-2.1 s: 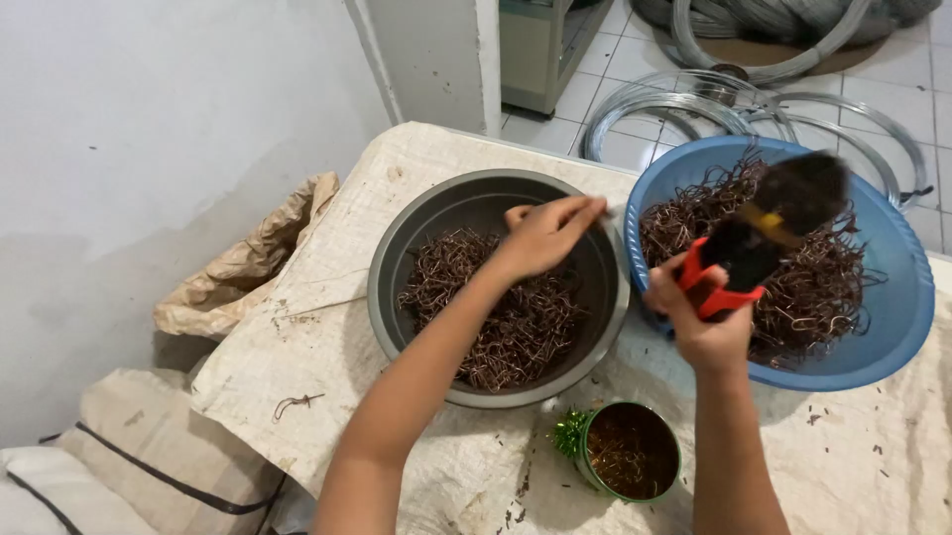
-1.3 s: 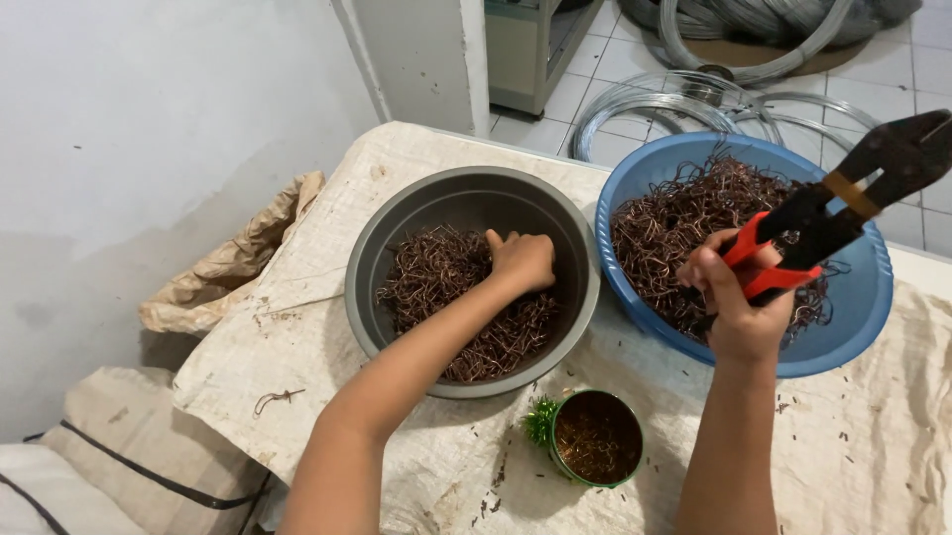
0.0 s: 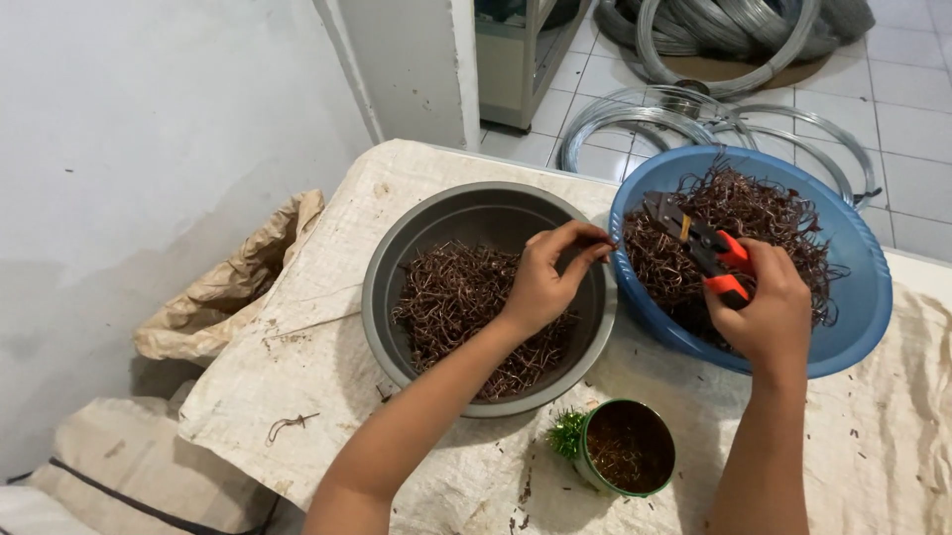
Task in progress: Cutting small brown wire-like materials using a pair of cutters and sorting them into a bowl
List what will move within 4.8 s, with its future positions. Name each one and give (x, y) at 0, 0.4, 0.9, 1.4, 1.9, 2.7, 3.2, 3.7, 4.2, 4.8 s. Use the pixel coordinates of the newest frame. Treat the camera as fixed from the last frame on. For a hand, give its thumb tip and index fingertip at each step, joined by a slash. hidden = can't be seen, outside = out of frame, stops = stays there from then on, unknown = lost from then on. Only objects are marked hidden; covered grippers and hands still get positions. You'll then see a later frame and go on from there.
black cutters with orange-red handles: (702, 245) (689, 249) (695, 248) (690, 254) (684, 255) (751, 230) (755, 226) (746, 230) (738, 232) (716, 241)
small brown wire piece: (613, 245) (617, 245) (624, 247) (631, 252) (616, 243) (639, 232) hidden hidden hidden hidden
left hand: (606, 255)/(611, 237) (609, 255)/(614, 243) (613, 258)/(620, 242) (624, 266)/(630, 252) (608, 256)/(616, 242) (631, 243)/(638, 233) (591, 241)/(590, 227) (555, 282)/(550, 269) (569, 251)/(561, 238) (578, 216)/(590, 192)
right hand: (715, 289)/(740, 243) (699, 285)/(730, 237) (691, 285)/(730, 234) (705, 288)/(734, 242) (711, 287)/(728, 269) (747, 266)/(769, 252) (751, 265)/(775, 250) (747, 267)/(773, 251) (744, 272)/(771, 248) (732, 279)/(762, 247)

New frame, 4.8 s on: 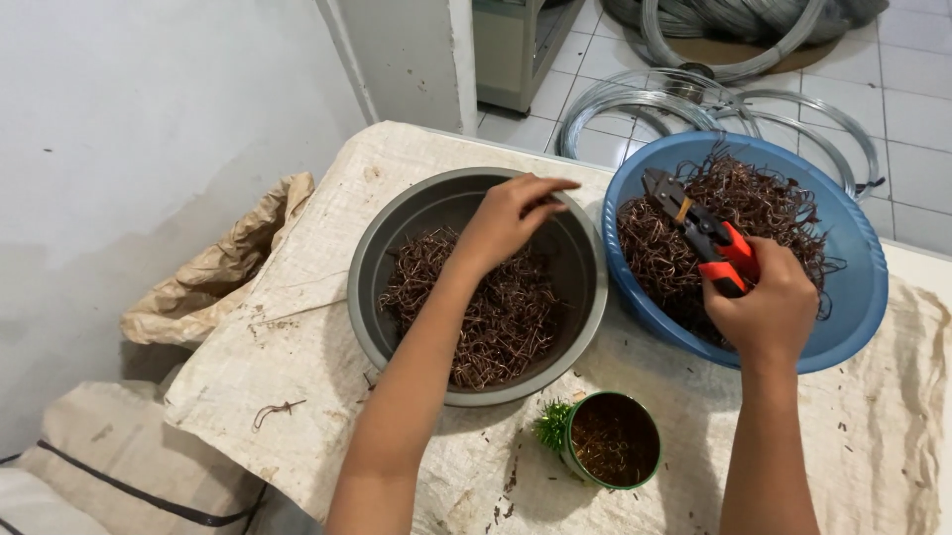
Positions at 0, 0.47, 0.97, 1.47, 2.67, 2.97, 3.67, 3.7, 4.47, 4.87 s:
black cutters with orange-red handles: (701, 232) (695, 231) (692, 228) (682, 229) (666, 243) (668, 244) (660, 245) (661, 246) (655, 246) (652, 245)
small brown wire piece: hidden hidden (549, 235) (536, 223) (577, 205) (593, 214) (588, 223) stops
left hand: (560, 205)/(573, 181) (552, 227)/(571, 168) (536, 248)/(555, 216) (539, 225)/(545, 208) (579, 218)/(589, 216) (592, 229)/(596, 223) (589, 241)/(593, 239) (588, 243)/(592, 240) (581, 243)/(588, 238) (582, 238)/(587, 240)
right hand: (715, 271)/(746, 239) (712, 273)/(744, 242) (706, 273)/(744, 240) (698, 273)/(733, 242) (691, 284)/(726, 247) (694, 277)/(726, 246) (686, 279)/(720, 233) (685, 278)/(721, 233) (688, 274)/(713, 251) (675, 269)/(709, 261)

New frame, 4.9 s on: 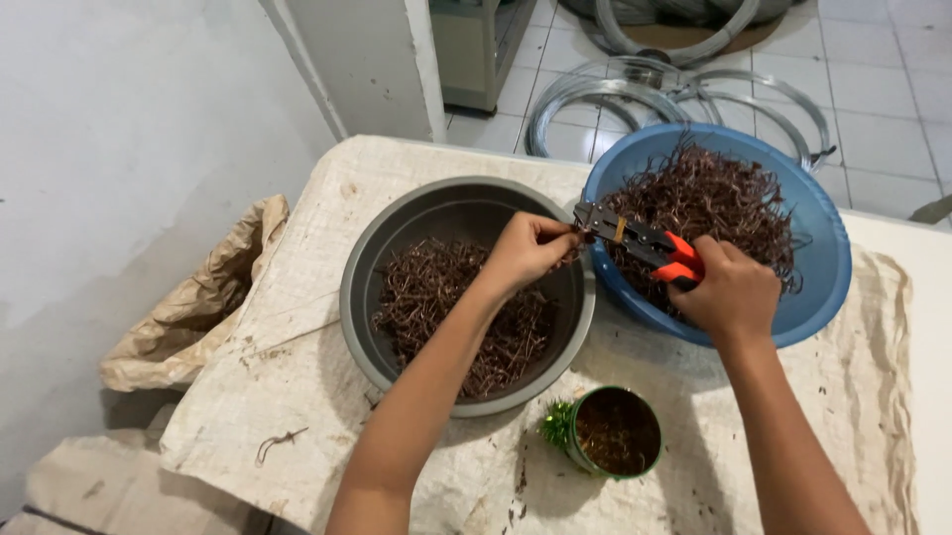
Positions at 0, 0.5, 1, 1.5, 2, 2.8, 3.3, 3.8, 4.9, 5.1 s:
black cutters with orange-red handles: (643, 242) (649, 242) (643, 243) (647, 243) (654, 242) (658, 242) (702, 224) (683, 240) (667, 238) (661, 238)
small brown wire piece: (579, 232) (552, 209) (558, 214) (563, 216) (564, 213) (568, 216) (600, 219) stops
left hand: (577, 243)/(582, 245) (547, 223)/(549, 215) (553, 228)/(558, 224) (560, 233)/(567, 228) (563, 224)/(567, 219) (565, 228)/(557, 236) (608, 216)/(604, 233) (595, 216)/(608, 230) (594, 228)/(601, 243) (590, 226)/(598, 244)
right hand: (667, 264)/(699, 255) (678, 268)/(713, 235) (675, 256)/(713, 232) (675, 255)/(716, 225) (693, 253)/(721, 228) (719, 244)/(731, 231) (739, 239)/(767, 224) (722, 239)/(747, 227) (693, 267)/(717, 231) (693, 270)/(713, 240)

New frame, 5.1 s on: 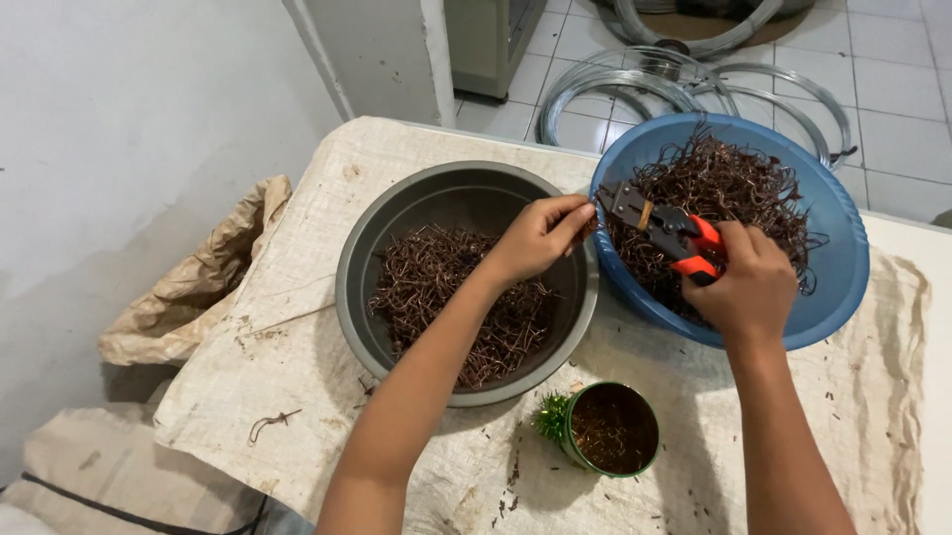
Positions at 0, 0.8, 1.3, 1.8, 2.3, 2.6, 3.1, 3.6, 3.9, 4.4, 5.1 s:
black cutters with orange-red handles: (665, 229) (686, 208) (724, 198) (702, 204) (698, 208) (692, 209) (689, 210) (686, 214) (673, 222) (669, 226) (666, 226)
small brown wire piece: hidden hidden hidden hidden hidden hidden (534, 270) (571, 186) (586, 194) (586, 189) (595, 200)
left hand: (591, 213)/(599, 232) (604, 214)/(604, 230) (600, 197)/(594, 199) (530, 276)/(538, 264) (524, 254)/(515, 245) (506, 267)/(522, 250) (527, 266)/(524, 258) (549, 198)/(542, 197) (561, 204)/(565, 197) (563, 203)/(568, 198) (582, 215)/(586, 211)
right hand: (696, 262)/(717, 232) (701, 244)/(737, 245) (726, 243)/(751, 236) (712, 245)/(741, 237) (710, 249)/(741, 236) (707, 250)/(737, 240) (706, 249)/(736, 239) (705, 255)/(733, 240) (695, 263)/(727, 226) (686, 264)/(721, 221) (678, 265)/(717, 218)

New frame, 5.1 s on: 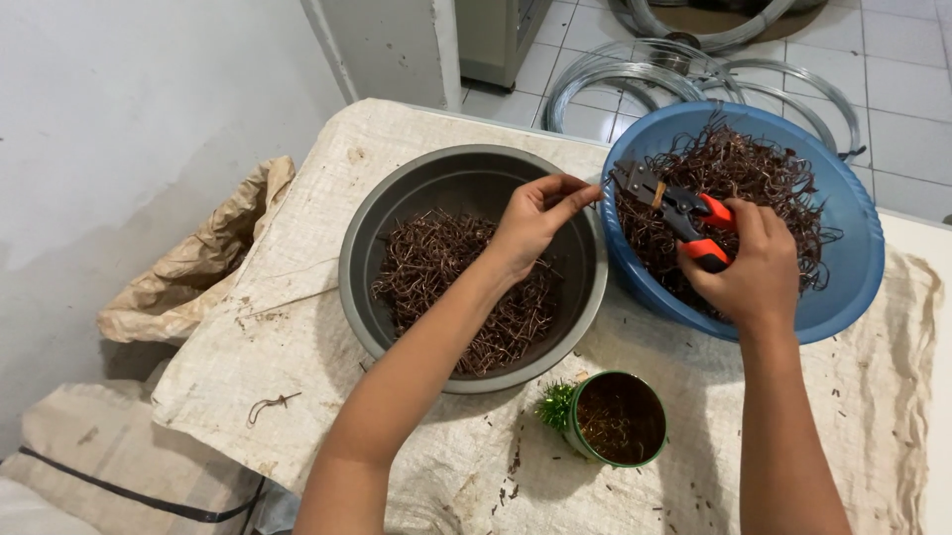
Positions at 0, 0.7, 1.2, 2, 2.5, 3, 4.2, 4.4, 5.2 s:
black cutters with orange-red handles: (677, 211) (678, 214) (682, 205) (738, 186) (727, 187) (723, 189) (694, 206) stops
small brown wire piece: hidden hidden hidden hidden hidden (544, 217) (619, 161) stops
left hand: (593, 195)/(597, 192) (596, 194)/(597, 193) (597, 194)/(596, 193) (603, 187)/(602, 177) (547, 227)/(549, 234) (546, 205)/(542, 210) (607, 181)/(607, 173) (612, 183)/(614, 171) (615, 183)/(617, 169)
right hand: (688, 250)/(729, 203) (703, 250)/(728, 233) (702, 244)/(737, 229) (736, 229)/(771, 213) (732, 229)/(768, 210) (729, 232)/(768, 213) (705, 245)/(742, 202) (703, 246)/(742, 200) (716, 245)/(738, 228)

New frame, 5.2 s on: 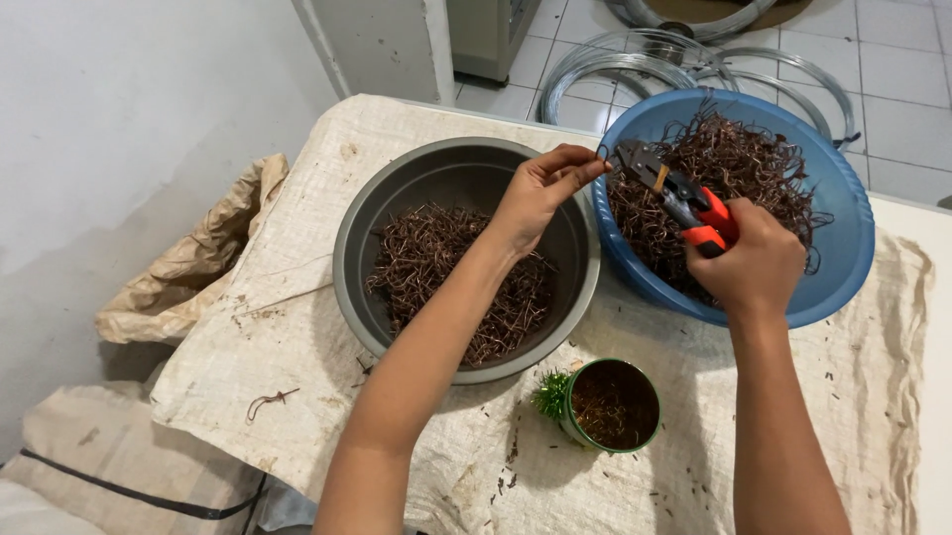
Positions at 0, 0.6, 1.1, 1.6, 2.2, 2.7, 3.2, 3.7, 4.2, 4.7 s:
black cutters with orange-red handles: (678, 198) (691, 183) (717, 178) (714, 178) (700, 187) (703, 186) (735, 175) (724, 178) (716, 181) (695, 191)
small brown wire piece: (604, 155) (615, 171) hidden hidden hidden hidden hidden hidden hidden hidden
small brown wire piece: hidden hidden hidden hidden (580, 174) (614, 188) hidden hidden hidden hidden
small brown wire piece: hidden hidden hidden hidden hidden hidden hidden hidden (552, 183) (574, 154)
left hand: (596, 175)/(598, 161) (605, 179)/(606, 172) (533, 209)/(520, 207) (530, 230)/(518, 229) (569, 194)/(566, 191) (607, 196)/(610, 185) (549, 223)/(543, 206) (537, 242)/(529, 234) (551, 186)/(543, 177) (571, 178)/(575, 170)
right hand: (700, 235)/(721, 218) (703, 222)/(730, 221) (716, 218)/(746, 210) (716, 223)/(747, 208) (709, 228)/(738, 207) (708, 228)/(745, 203) (722, 217)/(760, 203) (719, 222)/(754, 204) (713, 224)/(746, 203) (701, 233)/(735, 200)

